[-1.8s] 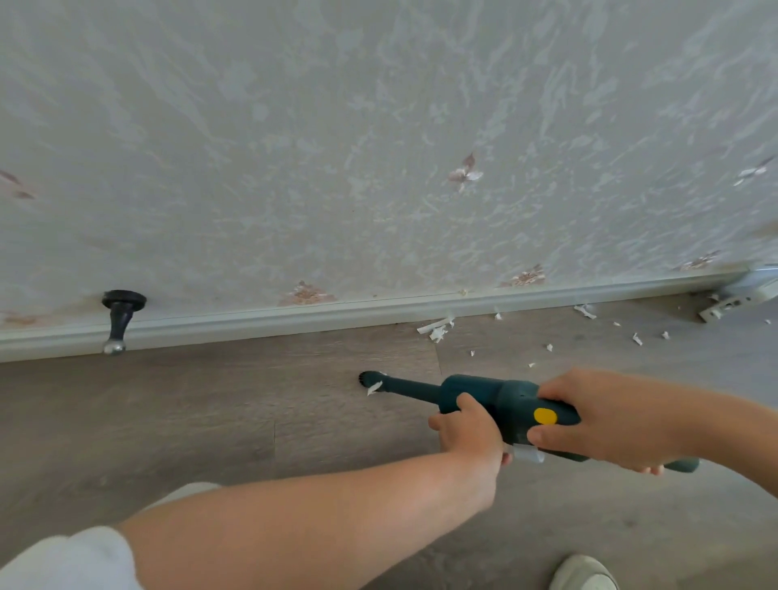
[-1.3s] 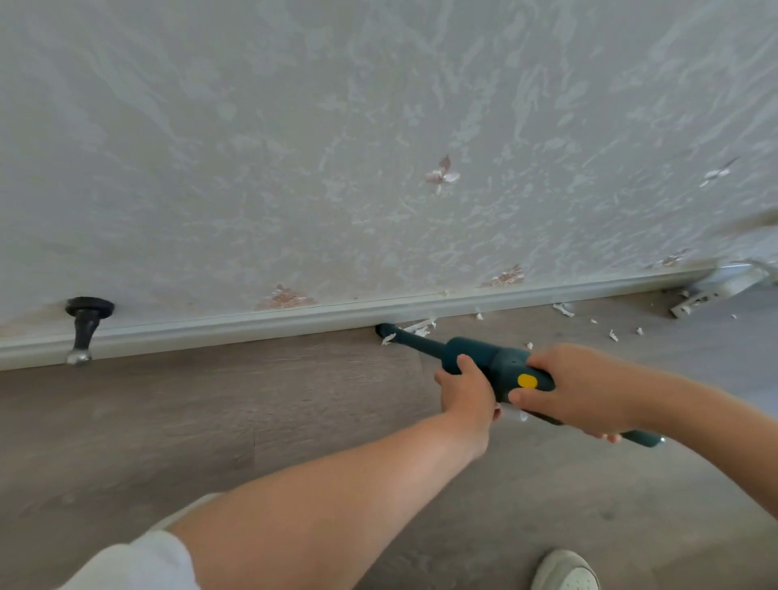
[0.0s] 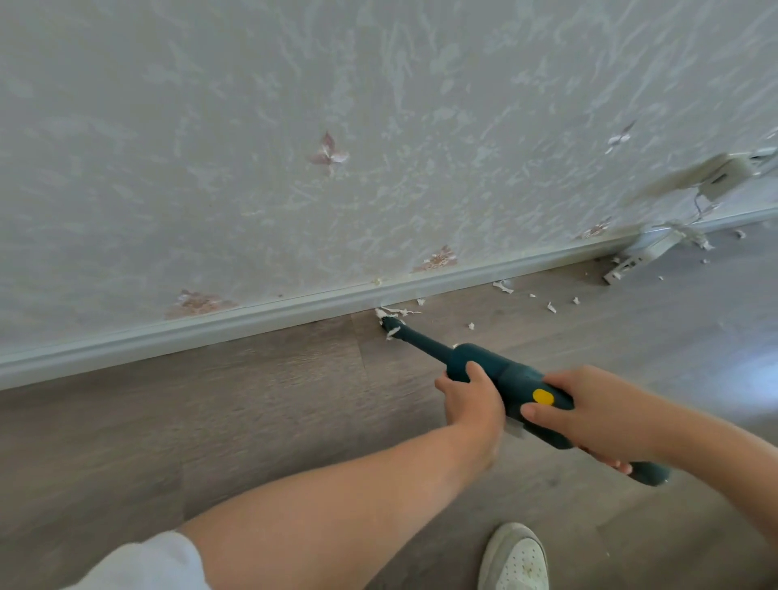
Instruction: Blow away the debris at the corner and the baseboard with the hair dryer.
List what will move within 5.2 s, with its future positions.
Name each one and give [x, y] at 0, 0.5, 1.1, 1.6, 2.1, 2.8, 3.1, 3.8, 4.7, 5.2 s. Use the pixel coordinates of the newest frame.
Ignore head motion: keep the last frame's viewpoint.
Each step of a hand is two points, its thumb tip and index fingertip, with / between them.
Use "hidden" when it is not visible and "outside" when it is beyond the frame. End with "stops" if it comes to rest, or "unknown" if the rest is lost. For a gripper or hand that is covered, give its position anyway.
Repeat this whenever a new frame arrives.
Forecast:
dark green handheld vacuum-style blower: [511, 384] [499, 368] [502, 373] [523, 342] [540, 356] [543, 366] [504, 375] [530, 362] [570, 390] [602, 412]
left hand: [470, 364]/[458, 371] [457, 356]/[445, 360] [463, 352]/[448, 358] [476, 326]/[463, 328] [491, 335]/[481, 341] [501, 346]/[490, 352] [468, 360]/[460, 365] [499, 344]/[500, 349] [538, 365]/[525, 366] [561, 383]/[544, 383]
right hand: [523, 408]/[548, 420] [508, 390]/[534, 401] [512, 399]/[541, 411] [541, 370]/[577, 381] [562, 380]/[594, 394] [565, 391]/[599, 402] [516, 398]/[542, 407] [540, 383]/[569, 397] [585, 413]/[606, 427] [622, 433]/[650, 451]

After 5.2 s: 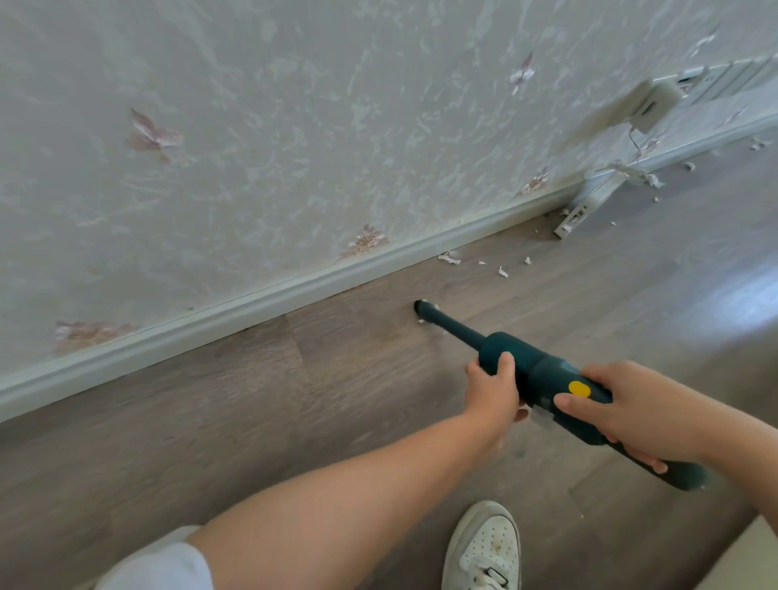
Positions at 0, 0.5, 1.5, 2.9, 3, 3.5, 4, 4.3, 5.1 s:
dark green handheld vacuum-style blower: [542, 377] [484, 323] [531, 208] [657, 185] [660, 189] [660, 192] [659, 195] [653, 208] [636, 203]
left hand: [502, 353]/[490, 354] [454, 314]/[442, 323] [452, 240]/[449, 254] [655, 188]/[638, 203] [657, 185]/[637, 199] unknown
right hand: [557, 399]/[587, 414] [504, 342]/[527, 350] [553, 227]/[568, 246] [680, 208]/[698, 215] [673, 211]/[691, 222] unknown

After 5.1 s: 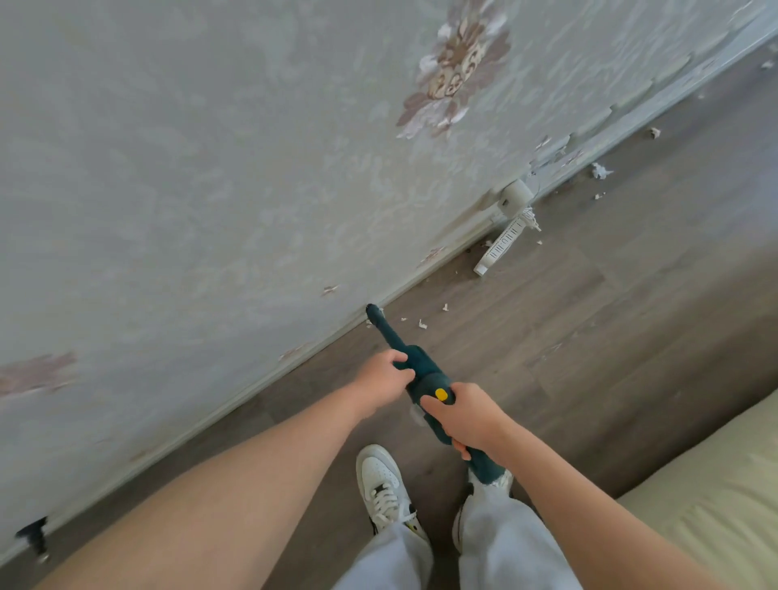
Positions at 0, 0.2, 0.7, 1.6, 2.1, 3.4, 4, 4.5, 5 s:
dark green handheld vacuum-style blower: [425, 378] [423, 380] [430, 386] [447, 353] [432, 368] [485, 335] [522, 307] [538, 295] [527, 303]
left hand: [410, 369]/[404, 354] [384, 372]/[381, 372] [398, 438]/[404, 450] [443, 358]/[433, 343] [425, 373]/[423, 366] [489, 339]/[462, 332] [525, 312]/[500, 305] [546, 301]/[520, 296] [530, 313]/[512, 308]
right hand: [426, 395]/[439, 411] [426, 398]/[441, 408] [437, 403]/[456, 405] [455, 382]/[470, 387] [445, 391]/[453, 400] [509, 369]/[520, 371] [540, 344]/[552, 349] [556, 334]/[565, 338] [544, 343]/[554, 346]

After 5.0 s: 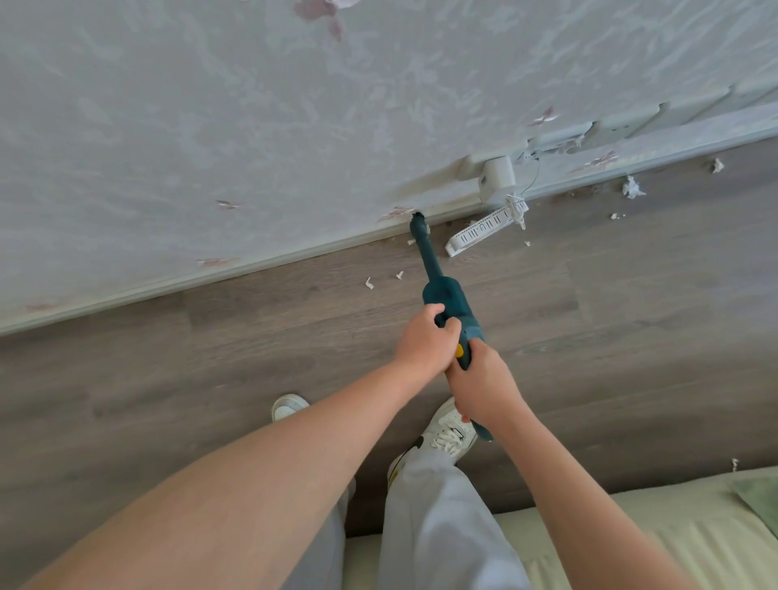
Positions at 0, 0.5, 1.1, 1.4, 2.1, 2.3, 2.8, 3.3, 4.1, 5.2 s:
dark green handheld vacuum-style blower: [455, 305] [419, 335] [457, 340] [440, 317] [452, 311] [441, 309] [481, 295] [458, 288] [487, 287] [481, 307]
left hand: [453, 318]/[443, 304] [416, 339]/[404, 328] [456, 344]/[446, 331] [437, 323]/[429, 321] [444, 318]/[449, 331] [440, 315]/[448, 330] [474, 301]/[480, 305] [463, 304]/[454, 315] [480, 297]/[484, 301] [469, 311]/[464, 310]
right hand: [448, 355]/[455, 363] [422, 374]/[431, 384] [465, 381]/[472, 393] [447, 358]/[449, 365] [440, 350]/[443, 353] [439, 350]/[442, 356] [472, 331]/[483, 345] [469, 343]/[478, 346] [477, 327]/[488, 339] [471, 343]/[477, 351]

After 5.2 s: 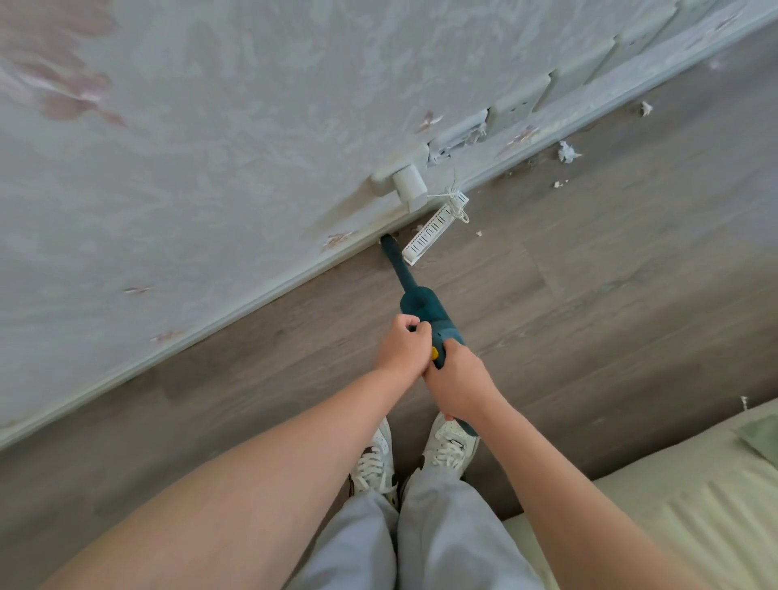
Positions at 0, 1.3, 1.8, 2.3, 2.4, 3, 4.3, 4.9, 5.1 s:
dark green handheld vacuum-style blower: [432, 317] [591, 247] [649, 190] [592, 190] [611, 192] [605, 196] [731, 143] [734, 157] [671, 166]
left hand: [422, 323]/[420, 322] [581, 270]/[589, 269] [652, 197]/[595, 201] [582, 205]/[550, 201] [603, 204]/[567, 198] [601, 209]/[557, 203] [726, 150]/[673, 155] [758, 158]/[684, 163] [691, 166]/[624, 183]
right hand: [428, 359]/[436, 366] [624, 302]/[609, 291] [677, 222]/[705, 223] [620, 219]/[646, 221] [636, 221]/[663, 224] [635, 222]/[652, 230] [763, 175]/outside outside [708, 205]/[722, 203]

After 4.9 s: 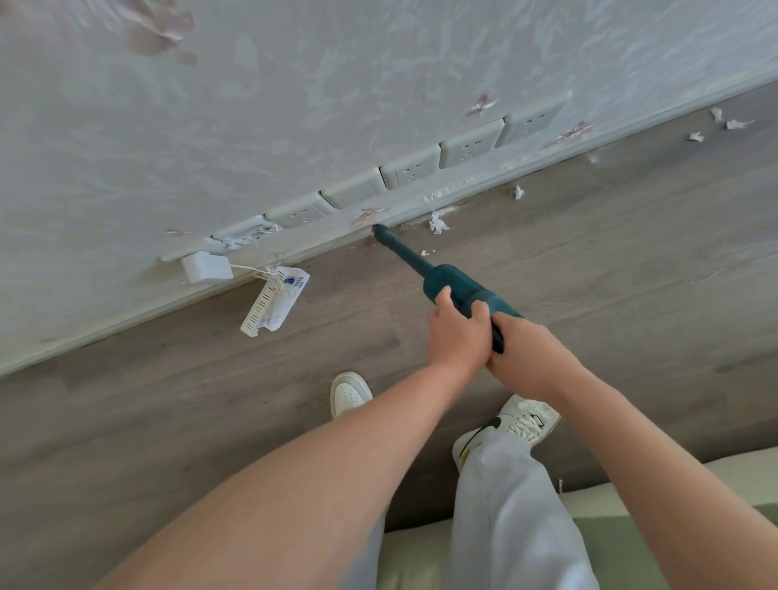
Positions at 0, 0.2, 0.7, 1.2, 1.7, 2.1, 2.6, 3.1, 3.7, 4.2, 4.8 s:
dark green handheld vacuum-style blower: [468, 296] [418, 293] [441, 302] [395, 295] [462, 295] [480, 282] [484, 275] [514, 280] [538, 261] [524, 265] [568, 259]
left hand: [482, 302]/[450, 285] [427, 298]/[403, 291] [441, 309]/[417, 287] [401, 303]/[390, 297] [467, 305]/[442, 291] [480, 289]/[461, 275] [485, 285]/[462, 273] [517, 288]/[490, 274] [546, 271]/[511, 254] [533, 276]/[497, 260] [580, 266]/[537, 255]
right hand: [485, 345]/[489, 347] [431, 338]/[439, 339] [441, 349]/[450, 353] [402, 328]/[409, 336] [471, 340]/[473, 340] [480, 320]/[486, 326] [492, 312]/[498, 319] [521, 324]/[534, 329] [539, 302]/[554, 314] [528, 309]/[540, 316] [579, 305]/[600, 314]

